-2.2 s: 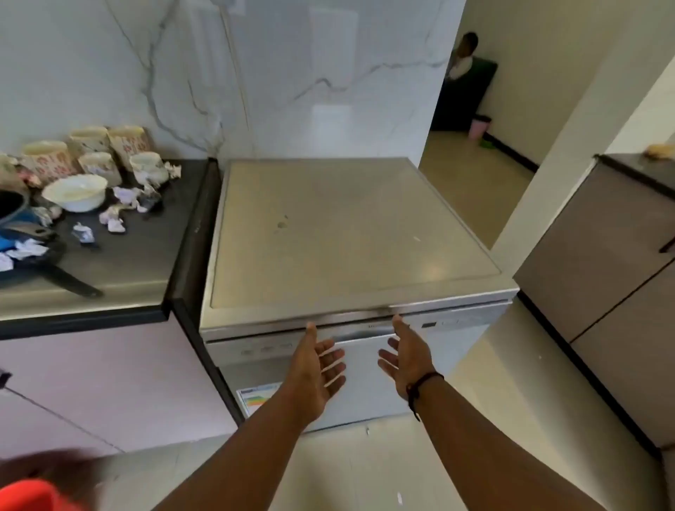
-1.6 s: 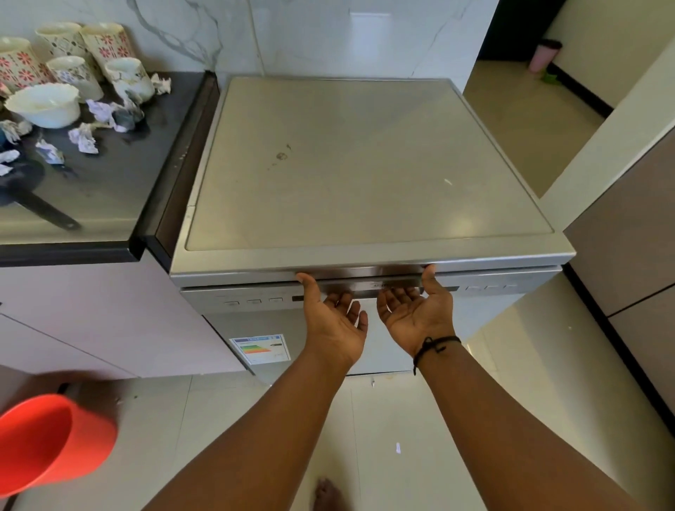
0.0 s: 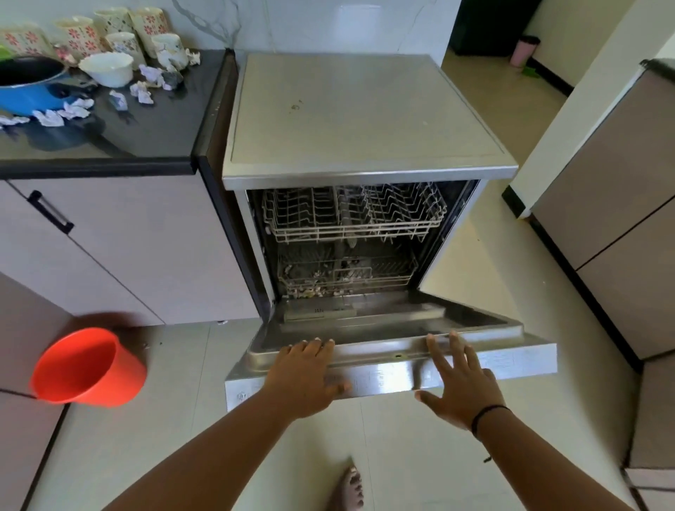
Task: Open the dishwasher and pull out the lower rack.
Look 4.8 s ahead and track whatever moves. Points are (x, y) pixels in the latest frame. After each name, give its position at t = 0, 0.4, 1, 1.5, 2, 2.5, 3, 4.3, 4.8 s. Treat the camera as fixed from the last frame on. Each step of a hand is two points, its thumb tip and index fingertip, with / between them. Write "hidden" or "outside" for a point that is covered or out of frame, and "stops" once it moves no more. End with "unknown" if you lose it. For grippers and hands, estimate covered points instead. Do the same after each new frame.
stainless steel dishwasher door: (380, 342) (373, 364) (366, 386) (362, 398) (360, 386) stops
lower wire dishwasher rack: (346, 269) (346, 269) (346, 269) (346, 269) (346, 269) (346, 269) (343, 259) (359, 362) (362, 356)

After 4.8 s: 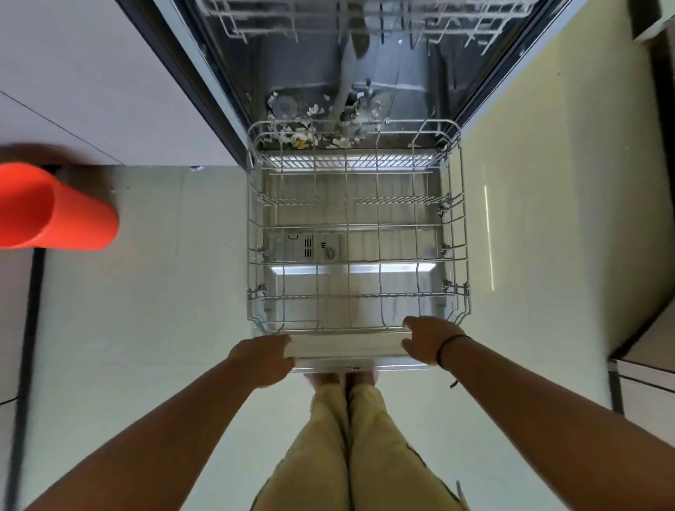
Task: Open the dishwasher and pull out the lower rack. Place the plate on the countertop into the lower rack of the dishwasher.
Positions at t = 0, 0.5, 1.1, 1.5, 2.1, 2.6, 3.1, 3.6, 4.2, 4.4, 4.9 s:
lower wire dishwasher rack: (356, 227) (339, 235) stops
left hand: (299, 354)/(291, 333) (114, 381)/(130, 335) outside outside outside outside outside unknown
right hand: (403, 337)/(405, 320) (276, 327)/(289, 288) outside outside outside outside outside outside unknown

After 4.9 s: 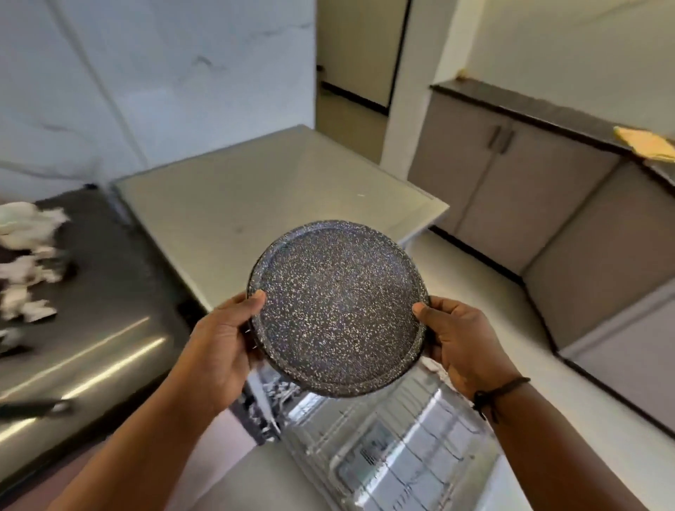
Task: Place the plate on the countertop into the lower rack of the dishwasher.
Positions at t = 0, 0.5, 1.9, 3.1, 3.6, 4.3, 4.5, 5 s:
grey speckled plate: (337, 308) (467, 331) (478, 371) (461, 388) stops
left hand: (268, 299)/(277, 295) (409, 319)/(410, 311) (446, 353)/(445, 350) (392, 400)/(395, 371) outside unknown
right hand: (413, 307)/(403, 306) (525, 363)/(526, 361) (510, 404)/(508, 403) (434, 434)/(445, 416) outside/(136, 506) unknown

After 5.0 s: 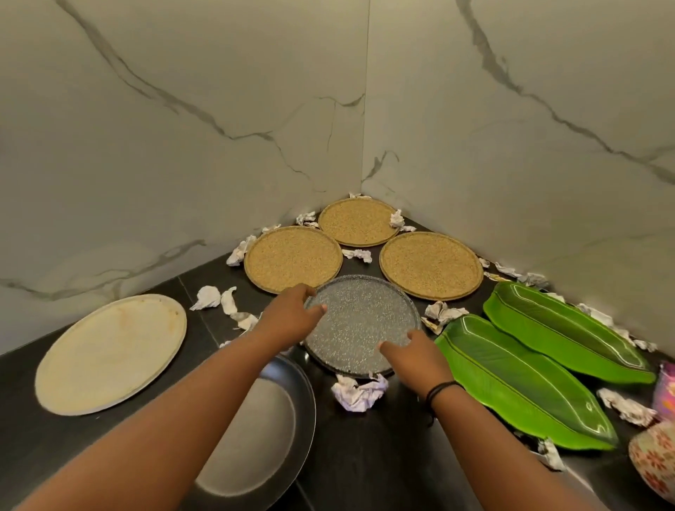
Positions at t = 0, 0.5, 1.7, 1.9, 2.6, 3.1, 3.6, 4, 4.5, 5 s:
left hand: (327, 306)/(315, 293) (316, 292)/(312, 293) outside unknown
right hand: (382, 342)/(403, 337) (382, 322)/(405, 319) unknown

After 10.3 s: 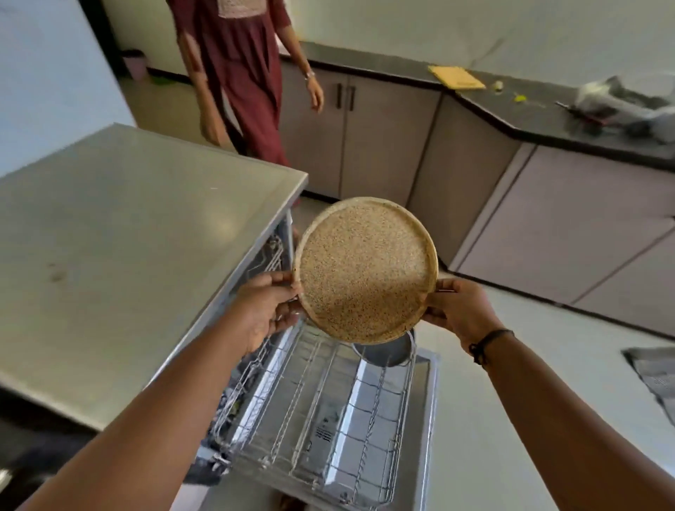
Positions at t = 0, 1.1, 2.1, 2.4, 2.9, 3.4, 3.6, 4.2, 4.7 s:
tan speckled plate: (365, 270) (384, 337) (376, 352) (378, 352) (378, 352) hidden hidden hidden hidden
left hand: (299, 291)/(298, 282) (353, 327)/(352, 326) (354, 347)/(350, 340) (342, 373)/(333, 361) outside/(268, 500) outside unknown
right hand: (420, 300)/(421, 296) (417, 346)/(418, 348) (407, 360)/(406, 357) (401, 380)/(404, 361) (347, 461)/(335, 435) outside unknown

